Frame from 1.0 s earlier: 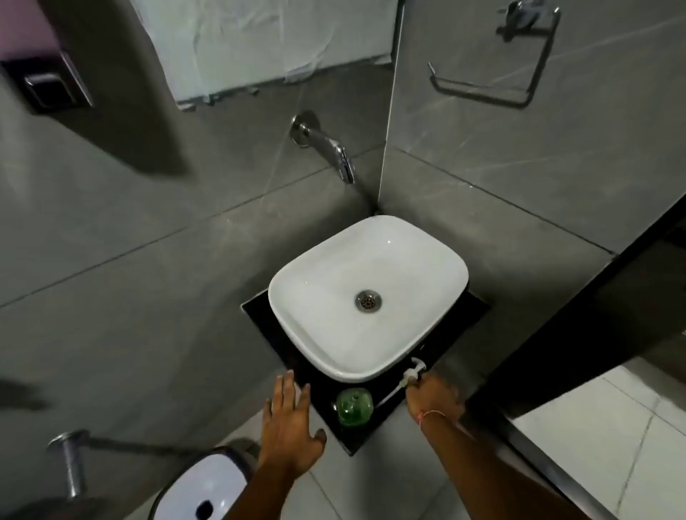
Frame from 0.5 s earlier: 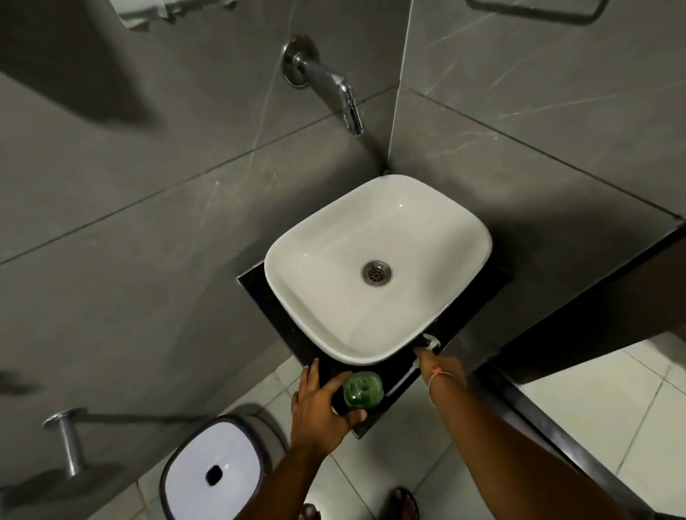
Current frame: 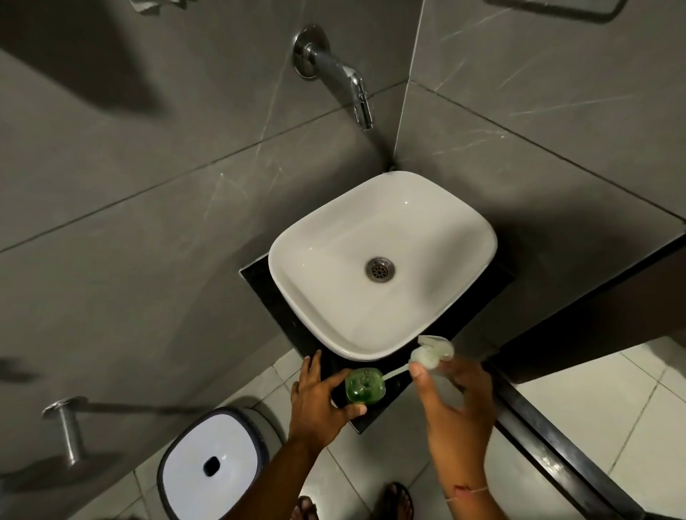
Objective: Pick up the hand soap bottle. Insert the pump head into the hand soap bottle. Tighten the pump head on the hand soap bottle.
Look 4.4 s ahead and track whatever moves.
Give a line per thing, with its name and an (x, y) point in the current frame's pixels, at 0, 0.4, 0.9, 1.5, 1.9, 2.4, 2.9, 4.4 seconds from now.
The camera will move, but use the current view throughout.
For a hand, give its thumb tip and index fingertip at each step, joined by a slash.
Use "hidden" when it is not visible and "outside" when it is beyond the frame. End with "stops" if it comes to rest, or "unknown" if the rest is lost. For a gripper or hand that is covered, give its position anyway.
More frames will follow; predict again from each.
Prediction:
white pump head with tube: (427, 355) (381, 365) (362, 378) stops
right hand: (416, 368)/(430, 366) (373, 379)/(384, 365) (353, 391)/(373, 378) (352, 392)/(366, 370) (371, 384)/(369, 371) (360, 387)/(376, 382) (359, 388)/(372, 383) (342, 390)/(374, 382)

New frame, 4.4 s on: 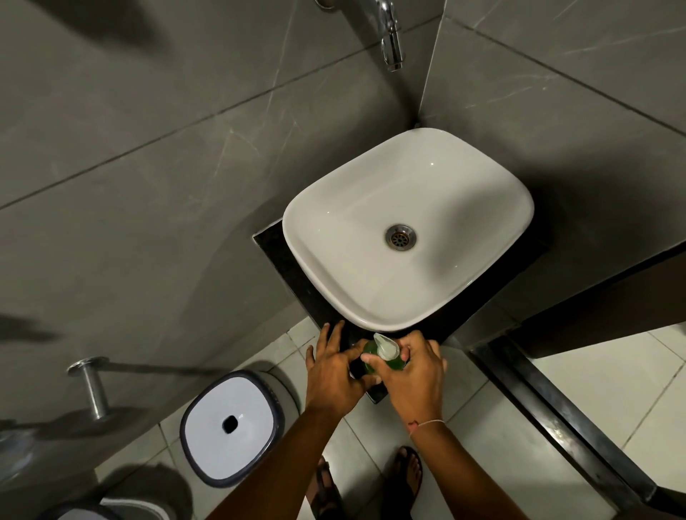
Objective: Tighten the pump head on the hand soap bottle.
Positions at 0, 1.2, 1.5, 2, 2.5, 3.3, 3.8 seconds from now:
right hand: (360, 361)/(393, 354) (364, 358)/(395, 357) (377, 363)/(389, 354) (370, 359)/(382, 345) (374, 358)/(385, 344) (386, 367)/(376, 344) (401, 362)/(376, 355)

